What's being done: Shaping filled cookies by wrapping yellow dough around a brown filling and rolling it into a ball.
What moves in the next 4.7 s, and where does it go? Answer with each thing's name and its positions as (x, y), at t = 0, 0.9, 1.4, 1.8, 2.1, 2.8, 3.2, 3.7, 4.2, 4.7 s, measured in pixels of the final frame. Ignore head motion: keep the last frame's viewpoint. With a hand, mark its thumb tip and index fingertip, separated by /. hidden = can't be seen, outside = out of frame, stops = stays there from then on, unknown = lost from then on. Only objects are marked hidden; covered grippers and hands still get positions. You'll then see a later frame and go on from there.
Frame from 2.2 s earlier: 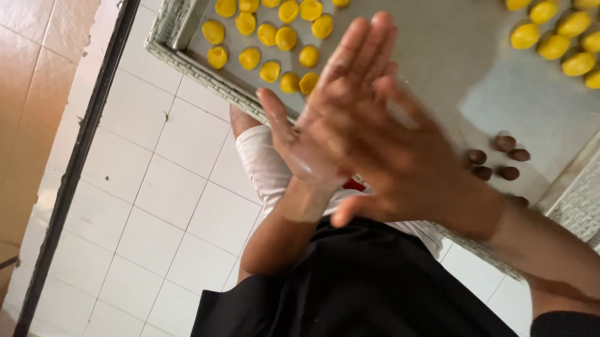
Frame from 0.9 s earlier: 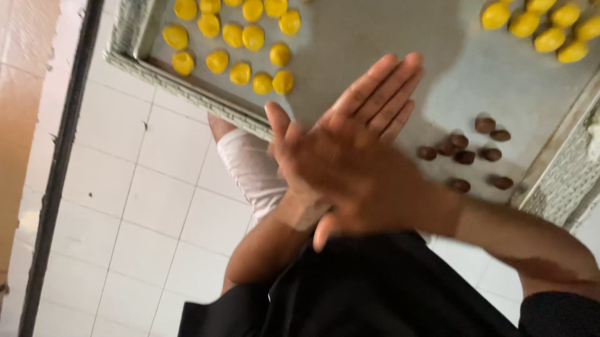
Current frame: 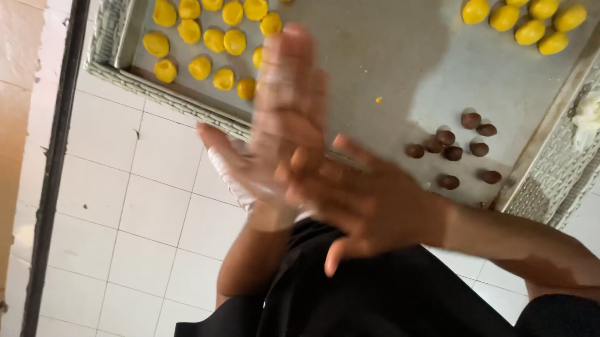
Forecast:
left hand: (203, 130)/(297, 48) (262, 102)/(362, 45) (305, 138)/(332, 72) (249, 102)/(339, 43) (248, 108)/(341, 34) (266, 123)/(324, 48) (254, 106)/(361, 51) (244, 97)/(350, 44) (239, 99)/(341, 40) (213, 96)/(320, 16)
right hand: (320, 260)/(292, 178) (296, 219)/(275, 129) (295, 229)/(262, 142) (296, 231)/(269, 140) (304, 241)/(266, 154) (325, 227)/(298, 137) (318, 213)/(291, 111) (322, 221)/(294, 123) (327, 211)/(302, 117) (307, 221)/(284, 128)

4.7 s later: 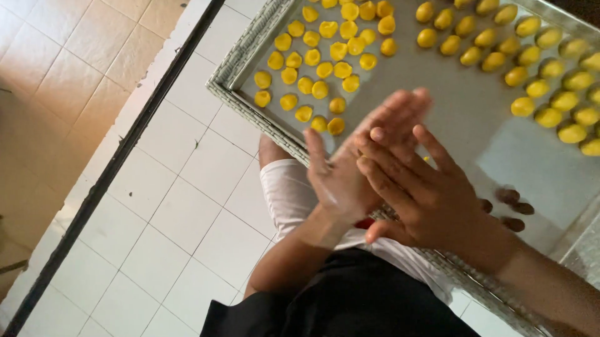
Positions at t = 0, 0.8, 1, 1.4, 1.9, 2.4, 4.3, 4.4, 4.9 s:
yellow dough ball: (368, 174) (363, 169) (368, 166) (372, 174) (457, 187) (420, 208) hidden hidden (420, 189)
left hand: (304, 133)/(399, 97) (295, 138)/(387, 103) (312, 136)/(405, 117) (342, 133)/(392, 125) (427, 185)/(452, 177) (391, 156)/(451, 160) (348, 164)/(366, 164) (304, 149)/(363, 160) (382, 148)/(438, 158)
right hand: (353, 250)/(352, 169) (357, 248)/(359, 169) (359, 254)/(354, 174) (462, 218)/(444, 152) (460, 180)/(425, 188) (446, 245)/(410, 176) (344, 272)/(335, 182) (354, 280)/(347, 185) (542, 207)/(496, 154)

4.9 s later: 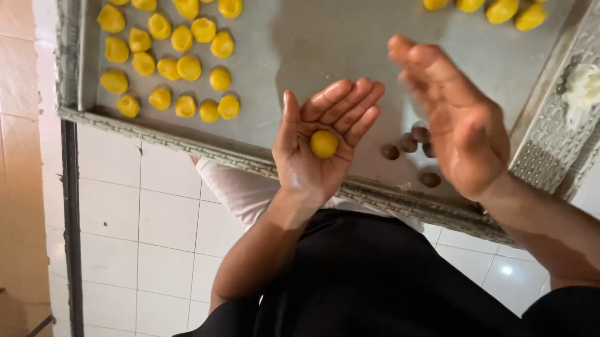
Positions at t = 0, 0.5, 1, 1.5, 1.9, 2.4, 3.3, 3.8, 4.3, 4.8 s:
yellow dough ball: (323, 143) (432, 50) outside outside outside outside outside outside hidden hidden
yellow dough piece: (229, 107) (229, 107) (229, 107) (229, 107) (229, 107) (229, 107) (225, 101) (268, 103) (335, 154) (331, 165)
left hand: (283, 94)/(345, 84) (350, 91)/(364, 37) (329, 65)/(323, 33) (333, 51)/(328, 23) (341, 49)/(335, 23) (236, 66)/(227, 44) (211, 122)/(203, 99) (222, 116)/(213, 87) (287, 88)/(375, 50) (286, 124)/(357, 62)
right hand: (463, 120)/(413, 52) (418, 56)/(386, 52) (418, 6)/outside (420, 1)/outside (418, 2)/outside (436, 36)/(435, 22) (225, 100)/(189, 86) (265, 110)/(249, 76) (360, 147)/(387, 115) (331, 179)/(338, 142)

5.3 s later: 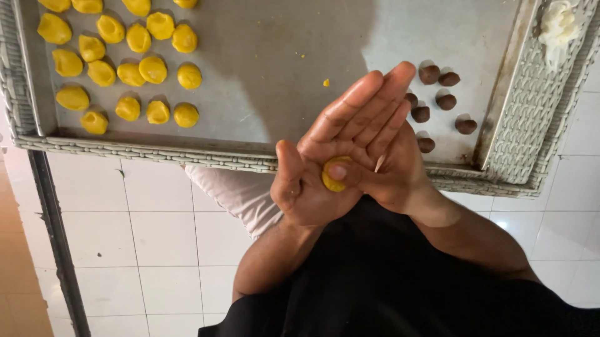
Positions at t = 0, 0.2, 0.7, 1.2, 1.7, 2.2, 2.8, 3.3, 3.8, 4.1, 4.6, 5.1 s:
yellow dough piece: (336, 174) (335, 172) (330, 176) (329, 178) (334, 176) (325, 176) (323, 172) (317, 171) (316, 177) (317, 181) (318, 185) (299, 169)
left hand: (285, 139)/(376, 79) (278, 137)/(374, 81) (272, 137)/(382, 94) (278, 138)/(383, 113) (288, 135)/(390, 122) (305, 141)/(373, 140) (293, 146)/(353, 142) (285, 140)/(352, 128) (283, 150)/(351, 142) (284, 150)/(356, 140) (292, 155)/(365, 135) (266, 136)/(324, 106)
right hand: (342, 169)/(344, 121) (345, 172)/(339, 127) (339, 163)/(340, 127) (339, 162)/(337, 136) (344, 177)/(335, 125) (321, 184)/(314, 128) (313, 188)/(307, 134) (302, 187)/(295, 139) (307, 184)/(302, 134) (311, 179)/(304, 133) (319, 172)/(310, 145) (381, 161)/(370, 95)

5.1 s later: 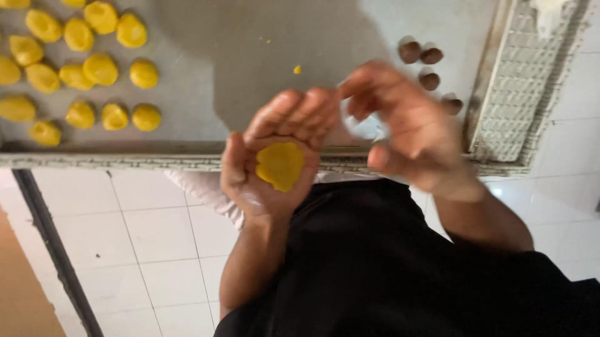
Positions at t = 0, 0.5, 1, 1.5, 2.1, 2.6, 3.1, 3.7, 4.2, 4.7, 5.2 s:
yellow dough piece: (279, 165) (286, 148) (305, 153) (310, 154) (307, 155) (298, 151) (298, 137) (314, 128) (337, 114) (321, 112) (328, 114)
brown filling ball: (357, 113) (360, 113) (309, 148) (306, 158) (305, 160) (296, 154) hidden hidden hidden hidden hidden
left hand: (236, 134)/(295, 96) (238, 115)/(296, 70) (266, 108)/(332, 57) (272, 109)/(338, 55) (270, 109)/(335, 53) (245, 118)/(288, 80) (257, 115)/(289, 81) (283, 121)/(301, 70) (345, 133)/(325, 96) (322, 122)/(315, 96) (325, 124)/(315, 97)
right hand: (365, 154)/(349, 78) (348, 121)/(352, 95) (313, 156)/(323, 147) (319, 151)/(324, 157) (316, 154)/(318, 162) (304, 182)/(301, 143) (308, 149)/(296, 124) (315, 149)/(303, 122) (364, 120)/(344, 133) (328, 135)/(349, 117) (339, 139)/(360, 109)

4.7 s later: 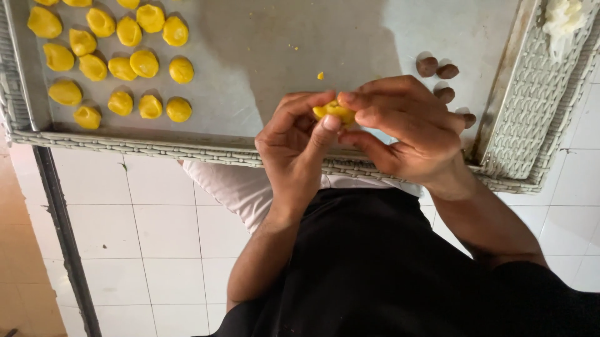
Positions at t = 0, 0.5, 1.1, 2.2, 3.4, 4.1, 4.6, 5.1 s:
yellow dough piece: (335, 113) (341, 115) (339, 115) (354, 109) (346, 116) (348, 116) (356, 121) (355, 123)
brown filling ball: hidden hidden (337, 121) (352, 115) hidden hidden hidden hidden
left hand: (335, 122)/(330, 98) (338, 125)/(331, 98) (349, 132)/(338, 102) (345, 124)/(331, 115) (342, 136)/(326, 109) (345, 131)/(341, 107) (339, 127)/(356, 106) (336, 123)/(356, 103)
right hand: (340, 136)/(361, 119) (349, 140)/(371, 112) (355, 116)/(369, 115) (374, 115)/(391, 86) (355, 129)/(371, 117) (346, 131)/(367, 118) (343, 132)/(364, 109) (341, 129)/(358, 110)

